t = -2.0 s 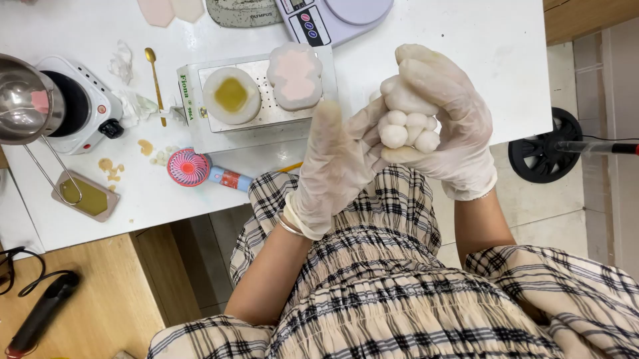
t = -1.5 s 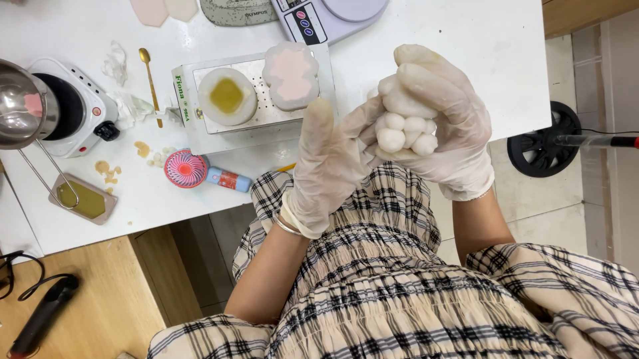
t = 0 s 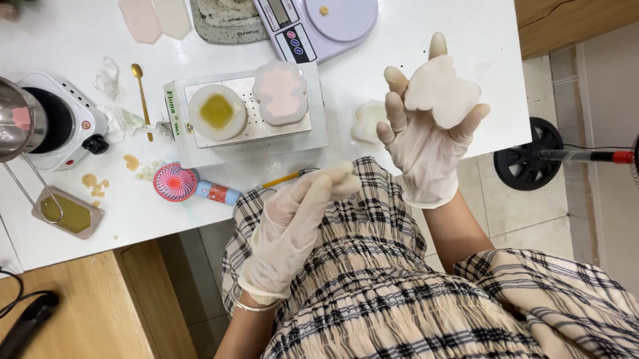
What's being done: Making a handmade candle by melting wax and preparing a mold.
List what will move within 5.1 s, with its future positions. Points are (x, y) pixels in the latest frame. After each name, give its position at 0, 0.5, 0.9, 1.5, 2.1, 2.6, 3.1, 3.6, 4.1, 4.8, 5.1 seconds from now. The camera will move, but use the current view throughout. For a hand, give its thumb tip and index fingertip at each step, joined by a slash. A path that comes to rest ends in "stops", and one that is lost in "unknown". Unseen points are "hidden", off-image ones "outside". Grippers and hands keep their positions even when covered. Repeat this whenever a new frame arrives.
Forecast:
white bear-shaped candle: (442, 92) (396, 16) outside outside stops
long gold spoon: (143, 100) (143, 100) (143, 100) (143, 100) (143, 100) (143, 100) (182, 43) (179, 33) (94, 46) (74, 90) (79, 88)
small pink wax piece with wick: (21, 118) (21, 118) (21, 118) (21, 118) (21, 118) (21, 118) (21, 118) (21, 118) (21, 118) outside outside
left hand: (326, 186)/(345, 171) (296, 200)/(304, 184) (346, 228)/(347, 204) (285, 232)/(259, 220) (121, 210)/(122, 233) (106, 233)/(97, 226) (120, 240)/(119, 241) (108, 237)/(111, 218) (115, 238)/(123, 211) (106, 256)/(111, 222) (102, 246)/(112, 212)
right hand: (492, 106)/(437, 54) (384, 25)/(379, 8) (359, 18)/outside (364, 32)/outside (393, 137)/(409, 126) (130, 152)/(142, 146) (199, 65)/(196, 61) (180, 54)/(188, 49) (88, 58)/(96, 56) (75, 88)/(78, 87) (81, 84)/(79, 85)

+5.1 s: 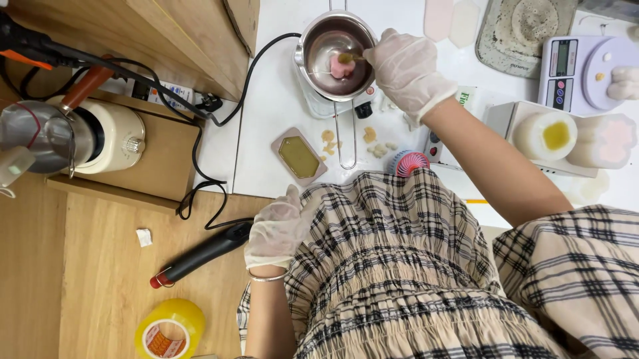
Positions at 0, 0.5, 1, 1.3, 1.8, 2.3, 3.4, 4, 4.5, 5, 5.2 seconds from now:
long gold spoon: (363, 58) (362, 58) (366, 49) (376, 44) (380, 57) (361, 71) (362, 81) (368, 76) (376, 73) (387, 69) (382, 67)
small pink wax piece with wick: (341, 66) (338, 56) (341, 67) (337, 59) (347, 65) (319, 66) (322, 82) hidden hidden (331, 62) (323, 68)
left hand: (289, 215)/(318, 186) (288, 220)/(320, 189) (295, 222)/(323, 189) (289, 214)/(321, 187) (292, 213)/(322, 187) (291, 221)/(324, 187) (298, 218)/(323, 192) (357, 38)/(345, 47) (352, 46)/(350, 50) (335, 53)/(322, 50) (322, 65)/(314, 62)
right hand: (379, 58)/(370, 56) (378, 63)/(370, 57) (386, 56)/(380, 50) (390, 52)/(385, 46) (384, 60)/(384, 62) (377, 69)/(374, 68) (384, 66)/(373, 80) (385, 65)/(372, 78) (388, 66)/(374, 78) (404, 64)/(388, 75) (397, 64)/(384, 72)

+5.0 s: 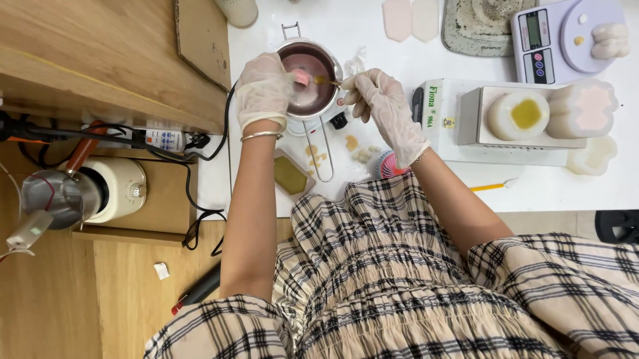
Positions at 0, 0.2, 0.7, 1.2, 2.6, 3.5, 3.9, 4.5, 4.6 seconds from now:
long gold spoon: (341, 85) (335, 84) (331, 75) (296, 123) stops
small pink wax piece with wick: (301, 78) (293, 86) (300, 94) hidden hidden (282, 137) (273, 135) stops
black heat gun with red nozzle: (205, 286) (205, 286) (205, 286) (205, 286) outside (412, 160) (377, 170) (355, 182) (358, 178)
left hand: (295, 74)/(282, 74) (285, 88)/(276, 86) (286, 91)/(279, 90) (286, 109)/(274, 102) (240, 353)/(226, 338) (262, 133)/(256, 118) (259, 131)/(254, 120) stops
right hand: (359, 75)/(348, 87) (352, 77)/(342, 86) (342, 75)/(333, 83) (361, 116)/(356, 105) outside/(179, 351) (410, 195)/(390, 151) (395, 198)/(356, 150) (384, 225)/(337, 171) (386, 220)/(340, 172)

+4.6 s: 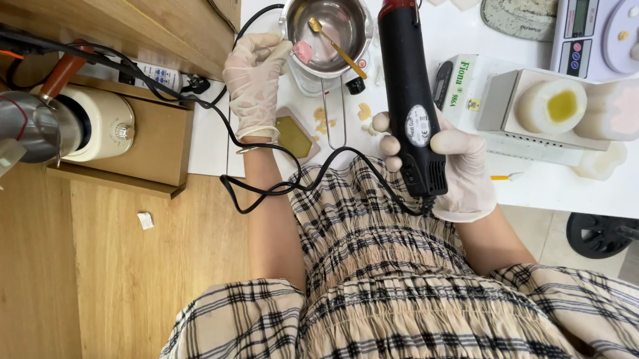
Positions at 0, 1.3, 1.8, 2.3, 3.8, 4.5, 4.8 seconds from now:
black heat gun with red nozzle: (410, 93) (374, 118) (384, 97) (381, 91) stops
left hand: (290, 44)/(278, 37) (290, 42)/(280, 36) (305, 22)/(295, 10) (309, 23)/(298, 10) stops
right hand: (436, 139)/(385, 90) (392, 126)/(358, 121) (409, 87)/(360, 97) (406, 76)/(348, 86) stops

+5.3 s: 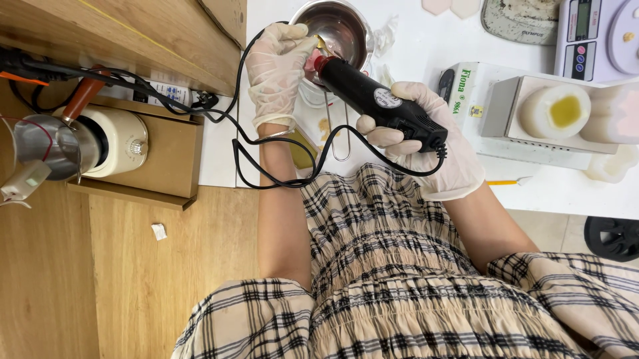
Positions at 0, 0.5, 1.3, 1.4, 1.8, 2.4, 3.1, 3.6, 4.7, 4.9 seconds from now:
left hand: (314, 40)/(303, 28) (313, 40)/(304, 28) (316, 41)/(306, 29) (316, 41)/(307, 29) (315, 42)/(306, 30) (317, 40)/(309, 29) (315, 38)/(306, 25) (316, 37)/(307, 24) (318, 37)/(311, 18) (319, 38)/(312, 18)

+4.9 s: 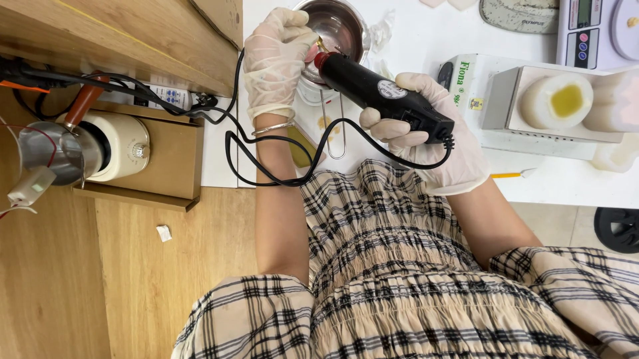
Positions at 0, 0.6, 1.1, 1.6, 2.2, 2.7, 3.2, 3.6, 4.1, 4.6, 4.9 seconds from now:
small pink wax piece with wick: (310, 54) (311, 43) (325, 43) (325, 43) (316, 56) (308, 60) (306, 63) (308, 68) hidden hidden hidden
left hand: (312, 37)/(304, 18) (313, 23)/(301, 8) (320, 30)/(316, 4) (319, 19)/(315, 3) (300, 39)/(297, 32) (306, 50)/(285, 50) (291, 54)/(284, 55) (306, 48)/(294, 46) (301, 41)/(293, 44) (300, 46)/(291, 48) (297, 46)/(289, 49)

